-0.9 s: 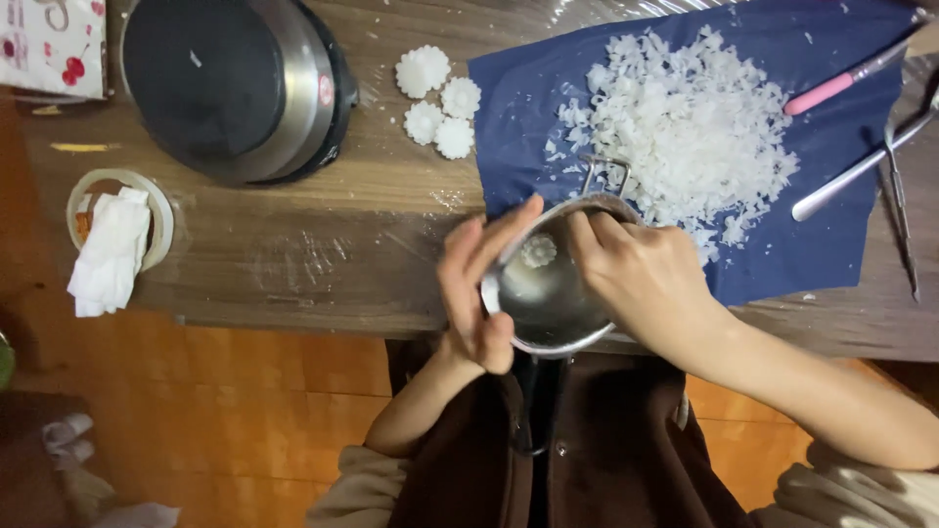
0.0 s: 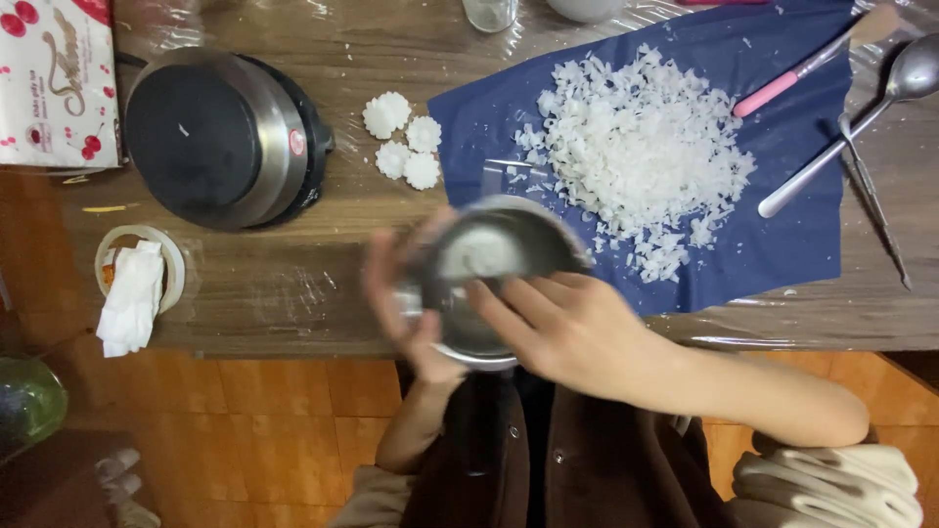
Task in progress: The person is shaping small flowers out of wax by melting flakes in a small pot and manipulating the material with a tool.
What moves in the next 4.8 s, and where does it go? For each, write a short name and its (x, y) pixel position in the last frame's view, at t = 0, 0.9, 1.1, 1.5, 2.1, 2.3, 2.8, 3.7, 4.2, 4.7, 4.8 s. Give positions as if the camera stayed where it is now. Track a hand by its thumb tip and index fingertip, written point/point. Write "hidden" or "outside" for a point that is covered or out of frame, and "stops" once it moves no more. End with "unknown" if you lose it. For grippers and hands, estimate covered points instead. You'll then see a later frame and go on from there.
small steel melting pot with black handle: (499, 282) (469, 254) (468, 260) (479, 260) (489, 269) (488, 266) (493, 271) (497, 273) (501, 275) (504, 282) (507, 283)
small white plastic stirring tool: hidden hidden hidden hidden (483, 220) (469, 230) (481, 235) (464, 256) hidden hidden hidden
left hand: (444, 313)/(375, 231) (409, 285)/(368, 209) (415, 287)/(383, 203) (416, 296)/(397, 201) (427, 307)/(407, 216) (427, 306)/(405, 217) (437, 315)/(419, 230) (441, 320)/(423, 244) (446, 328)/(434, 244) (450, 329)/(436, 250) (451, 329)/(444, 255)
right hand: (523, 315)/(489, 299) (521, 242)/(511, 251) (525, 225)/(514, 225) (473, 264)/(468, 268) (493, 243)/(493, 243) (490, 250)/(484, 249) (499, 254)/(493, 255) (494, 273)/(483, 271) (494, 281)/(488, 280) (499, 261)/(494, 262) (498, 258)/(489, 254)

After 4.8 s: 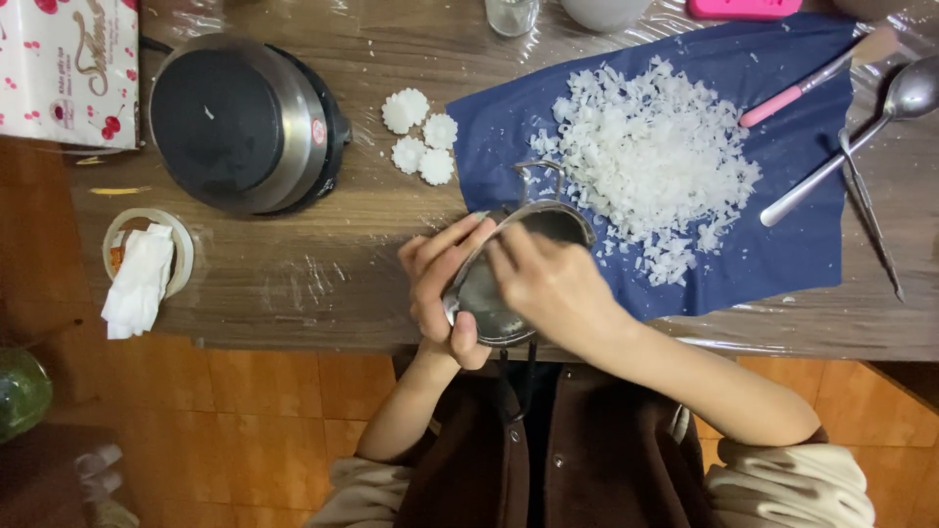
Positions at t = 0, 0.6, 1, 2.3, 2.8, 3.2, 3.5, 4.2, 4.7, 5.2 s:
small steel melting pot with black handle: (519, 271) (526, 271) (522, 272) (534, 277) (537, 285) (526, 280) (511, 263) (487, 270) (468, 261) (479, 256)
small white plastic stirring tool: hidden hidden hidden (726, 246) (755, 249) (776, 251) stops
thin metal sculpting tool: (871, 214) (871, 214) (871, 214) (871, 214) (871, 214) (855, 195) (831, 194) (792, 313) (694, 370) (606, 341)
left hand: (463, 316)/(459, 243) (463, 323)/(463, 238) (472, 347)/(482, 220) (466, 331)/(495, 227) (453, 326)/(490, 221) (436, 306)/(471, 223) (435, 284)/(440, 217) (426, 283)/(406, 223) (403, 299)/(389, 246) (452, 254)/(475, 244)
right hand: (506, 253)/(497, 249) (500, 292)/(492, 282) (515, 255)/(513, 259) (718, 247)/(714, 236) (756, 201)/(764, 204) (905, 244)/(890, 209) (862, 214)/(888, 220) (826, 345)/(808, 341) (716, 492)/(690, 447) (586, 383)/(582, 383)

